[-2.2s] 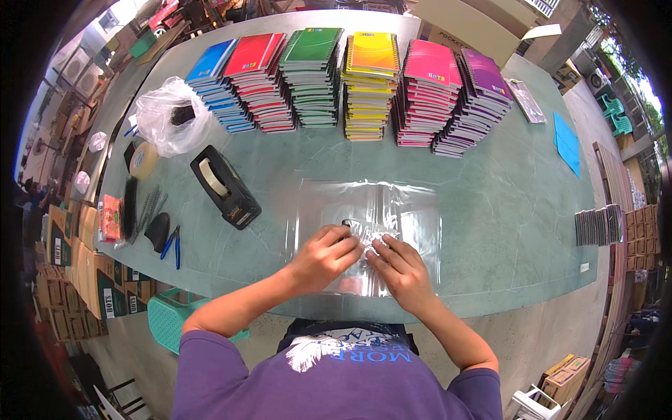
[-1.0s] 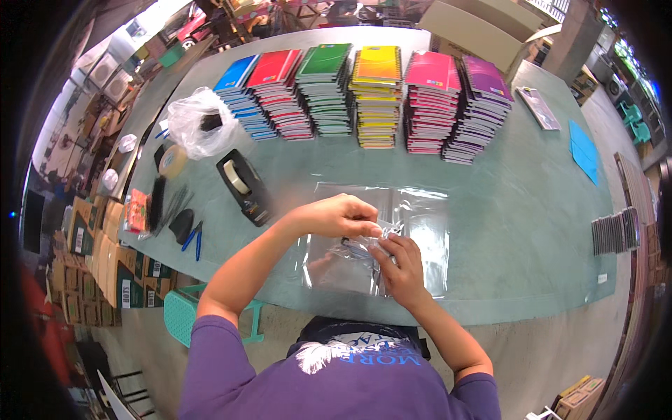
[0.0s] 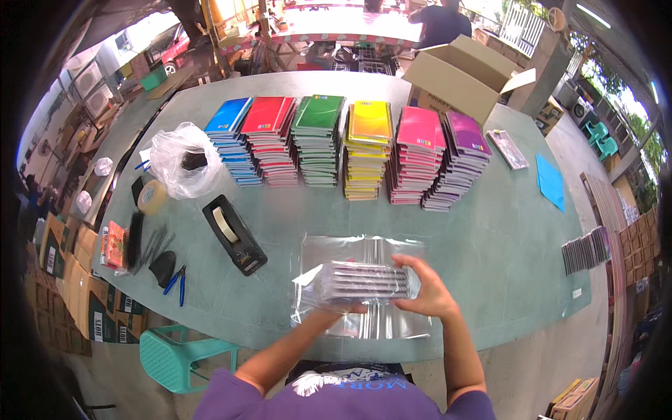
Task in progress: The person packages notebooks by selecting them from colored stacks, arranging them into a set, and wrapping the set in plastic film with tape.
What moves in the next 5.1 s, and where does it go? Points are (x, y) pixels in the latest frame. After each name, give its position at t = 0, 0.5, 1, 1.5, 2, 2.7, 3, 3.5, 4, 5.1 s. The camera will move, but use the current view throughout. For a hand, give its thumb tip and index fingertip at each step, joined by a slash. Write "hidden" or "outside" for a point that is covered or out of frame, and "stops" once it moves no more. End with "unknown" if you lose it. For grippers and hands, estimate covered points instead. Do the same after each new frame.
plastic-wrapped notebook bundle: (363, 283) (371, 285) (363, 288) (374, 273) (366, 285) (365, 282) (369, 280) (367, 292) stops
left hand: (370, 314)/(364, 279) (342, 278)/(345, 270) (338, 343)/(358, 328) (359, 292)/(360, 289) (356, 280)/(354, 267) (364, 299)/(355, 258) (361, 291)/(362, 266) (357, 309)/(354, 304) (354, 315)/(359, 306) (347, 299)/(348, 303)
right hand: (383, 301)/(387, 256) (418, 283)/(403, 270) (379, 310)/(378, 293) (371, 309)/(365, 298) (373, 309)/(364, 299) (367, 305)/(369, 296) (369, 297)/(374, 274) (379, 314)/(372, 302) stops

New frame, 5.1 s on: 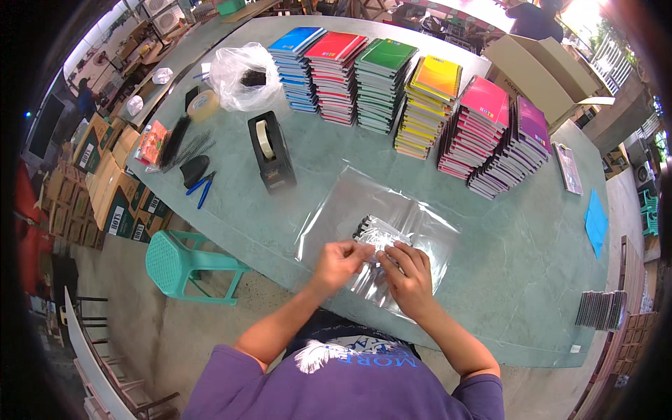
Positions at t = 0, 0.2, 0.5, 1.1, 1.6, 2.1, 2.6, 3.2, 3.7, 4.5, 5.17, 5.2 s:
plastic-wrapped notebook bundle: (380, 239) (382, 239) (376, 239) (384, 241) (387, 234) (527, 308) (632, 304) (629, 296) (630, 302) stops
set of assorted spiral notebooks: hidden hidden hidden hidden hidden hidden hidden hidden hidden (337, 80) (347, 144) (351, 147)
left hand: (363, 246)/(363, 252) (372, 256)/(364, 261) (279, 182)/(272, 185) (279, 188)/(269, 193) (364, 239)/(360, 211) (460, 344)/(488, 339) (451, 351)/(458, 350) (459, 355)/(470, 349) (322, 66)/(321, 42) (324, 114)/(331, 99) (320, 57)/(325, 47) (321, 60)/(328, 50)
right hand: (387, 272)/(382, 256) (385, 273)/(386, 262) (376, 266)/(391, 241) (399, 232)/(387, 228) (392, 243)/(392, 233) (502, 305)/(512, 296) (608, 314)/(632, 305) (611, 298)/(629, 290) (542, 265)/(556, 248) (341, 94)/(335, 95) (357, 134)/(349, 141) (364, 135)/(353, 141)

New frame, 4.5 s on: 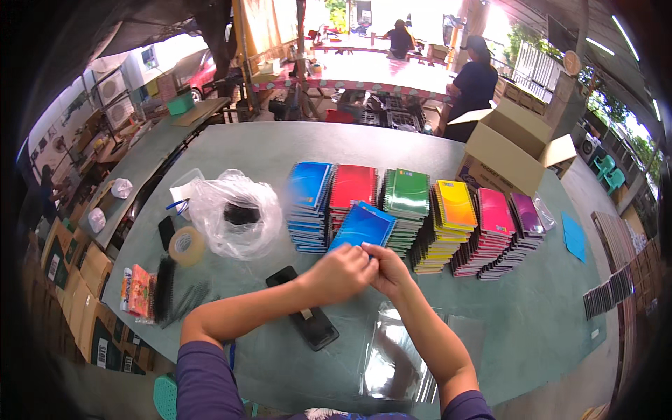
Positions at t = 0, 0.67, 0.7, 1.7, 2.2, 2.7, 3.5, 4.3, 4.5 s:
set of assorted spiral notebooks: (362, 230) (378, 288) (383, 290) (406, 306) (434, 318) (436, 297) (449, 301) (481, 316) (486, 321)
left hand: (363, 273)/(366, 256) (339, 205)/(343, 194) (346, 212)/(353, 201) (401, 213)/(408, 199) (431, 298)/(440, 279) (432, 308)/(426, 284) (441, 214)/(447, 208) (496, 238)/(510, 227) (487, 284)/(505, 290)
right hand: (368, 244)/(358, 243) (390, 279)/(375, 281) (397, 278)/(380, 281) (422, 302)/(412, 295) (446, 308)/(435, 297) (430, 310)/(439, 294) (459, 290)/(445, 288) (498, 300)/(476, 300) (501, 306)/(476, 308)

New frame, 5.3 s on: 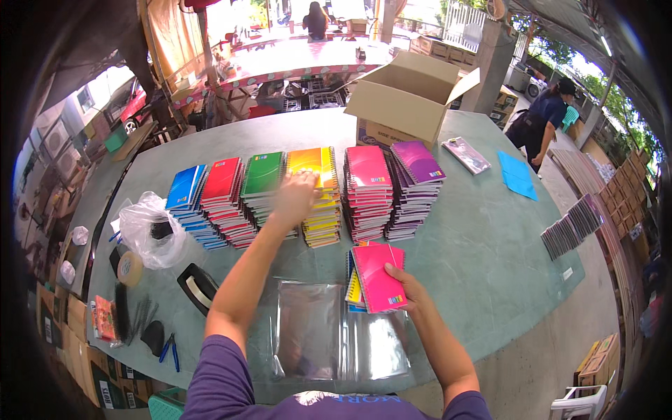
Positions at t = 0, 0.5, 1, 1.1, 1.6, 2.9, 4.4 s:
set of assorted spiral notebooks: (378, 277) (407, 296) (400, 309) (383, 321) (332, 335) (315, 357) (220, 256)
blue-handled cutting pliers: (170, 350) (170, 350) (170, 350) (170, 350) (170, 350) (170, 350) (139, 269)
left hand: (317, 193)/(320, 182) (418, 224)/(430, 208) (378, 347)/(404, 333) (360, 342)/(382, 327) (334, 357)/(312, 318) (297, 375)/(315, 358) (158, 276)/(153, 268)
right hand: (387, 266)/(372, 269) (419, 284)/(400, 277) (408, 294)/(389, 297) (383, 300)/(369, 305) (331, 362)/(347, 314) (320, 332)/(296, 350) (227, 229)/(198, 249)

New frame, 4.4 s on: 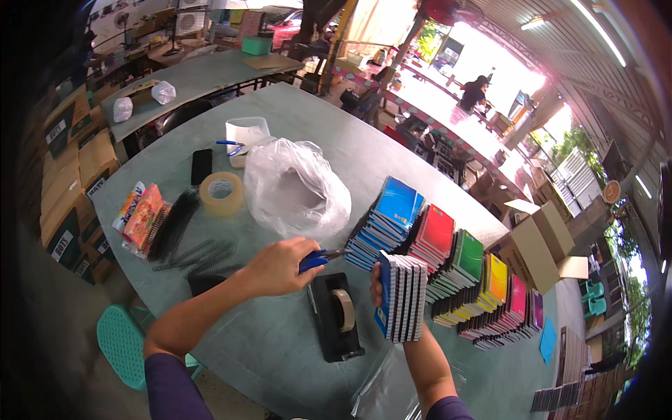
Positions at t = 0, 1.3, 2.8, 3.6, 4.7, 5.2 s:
set of assorted spiral notebooks: (401, 297) (415, 348) (379, 311) (348, 263) (374, 278) (398, 350)
blue-handled cutting pliers: (318, 258) (396, 335) (338, 288) (303, 226) (327, 268) (291, 332)
left hand: (315, 270)/(310, 254) (382, 345)/(379, 329) (321, 289)/(332, 264) (284, 235)/(292, 214) (334, 257)/(339, 272) (290, 343)/(286, 321)
right hand: (426, 280)/(375, 271) (444, 349)/(426, 330) (395, 298)/(377, 283) (355, 244)/(344, 245) (397, 260)/(372, 252) (426, 337)/(403, 327)

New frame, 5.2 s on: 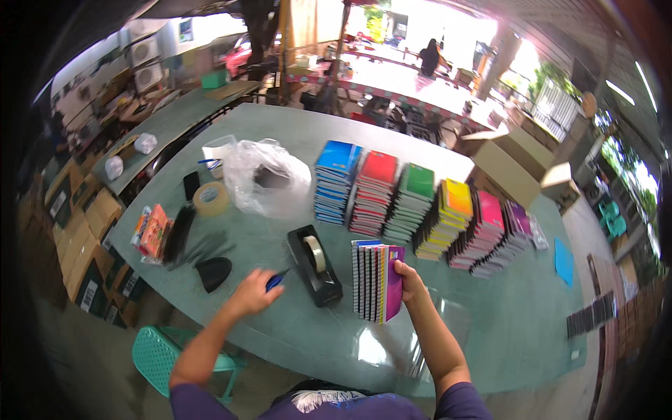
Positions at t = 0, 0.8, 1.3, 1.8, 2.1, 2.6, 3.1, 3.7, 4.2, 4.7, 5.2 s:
set of assorted spiral notebooks: (377, 281) (421, 338) (416, 341) (423, 328) (417, 328) (414, 328) (414, 328) (416, 329) (424, 326) stops
blue-handled cutting pliers: (276, 279) (266, 310) stops
clear plastic wrapping sheet: (404, 336) (404, 336) (404, 336) (404, 336) (404, 336) (404, 336) (404, 336) (408, 331) (397, 327) (382, 327) (384, 327)
left hand: (280, 293)/(275, 277) (410, 354)/(412, 323) (405, 356)/(405, 324) (425, 346)/(419, 330) (419, 347)/(406, 329) (404, 350)/(394, 335) (430, 371)/(423, 368) (415, 313)/(405, 298) (417, 290)/(415, 284) (379, 297)/(377, 291) (384, 325)/(379, 329)
right hand: (395, 261)/(374, 258) (408, 356)/(433, 327) (402, 351)/(426, 331) (443, 340)/(453, 330) (438, 342)/(441, 331) (446, 340)/(449, 331) (466, 338)/(461, 340) (434, 340)/(436, 344) (410, 345)/(415, 339) (401, 351)/(408, 328) (402, 348)/(412, 315)

